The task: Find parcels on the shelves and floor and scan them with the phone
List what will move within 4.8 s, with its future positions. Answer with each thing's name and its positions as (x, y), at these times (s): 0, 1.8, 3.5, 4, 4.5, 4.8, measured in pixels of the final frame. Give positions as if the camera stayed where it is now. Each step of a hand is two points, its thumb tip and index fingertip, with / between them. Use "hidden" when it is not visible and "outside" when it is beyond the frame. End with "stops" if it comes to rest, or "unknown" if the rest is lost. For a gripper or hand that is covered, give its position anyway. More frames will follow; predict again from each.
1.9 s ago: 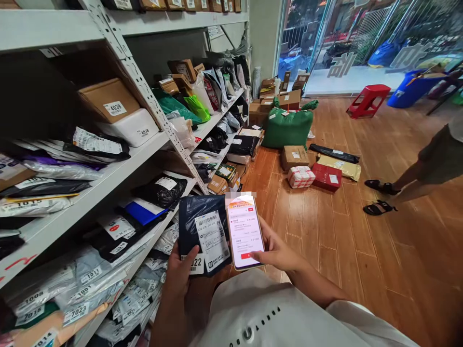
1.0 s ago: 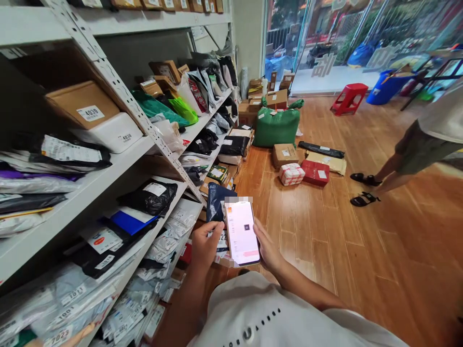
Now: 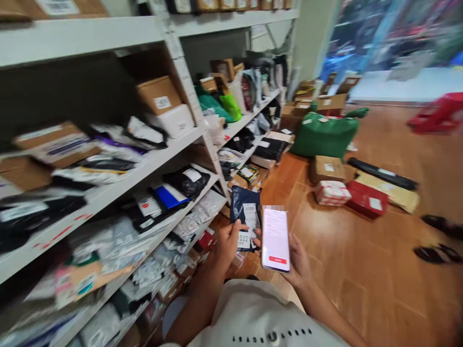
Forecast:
smartphone: (276, 238) (191, 241) (174, 236) (196, 221) (161, 232) (157, 231)
dark blue plastic mailer labelled 1022: (245, 219) (177, 233) hidden hidden hidden hidden
left hand: (238, 221)/(246, 228) (90, 259)/(88, 261) (127, 251)/(145, 246) (131, 252)/(140, 252) (132, 253)/(139, 253) (129, 253)/(135, 256)
right hand: (286, 231)/(266, 225) (192, 236)/(192, 239) (176, 232)/(172, 237) (196, 218)/(191, 221) (155, 248)/(169, 220) (149, 250)/(168, 216)

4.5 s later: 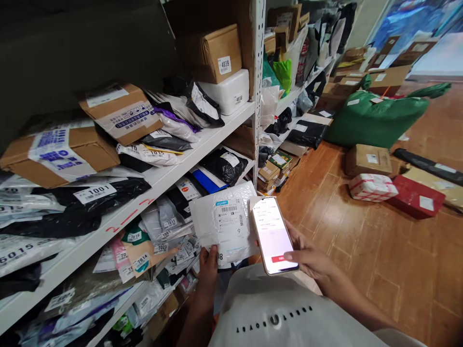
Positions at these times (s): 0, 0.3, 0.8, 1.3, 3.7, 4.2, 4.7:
smartphone: (273, 234) (268, 231) (267, 231) (268, 231) hidden hidden outside
white padded mailer with blue logo: (225, 226) (221, 226) (221, 223) (221, 224) hidden hidden outside

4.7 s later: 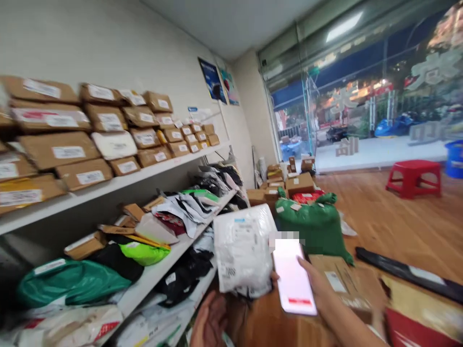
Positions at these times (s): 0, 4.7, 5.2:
smartphone: (293, 276) (296, 199) (327, 215)
white padded mailer with blue logo: (245, 249) (292, 186) (317, 199)
right hand: (293, 261)/(279, 271) (301, 199)/(294, 196) (329, 215)/(323, 212)

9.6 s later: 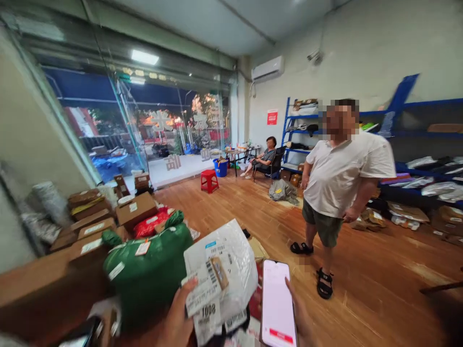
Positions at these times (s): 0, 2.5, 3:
smartphone: (278, 304) (249, 291) (268, 289)
right hand: (279, 274)/(264, 275) (271, 289)/(239, 279) (294, 300)/(254, 275)

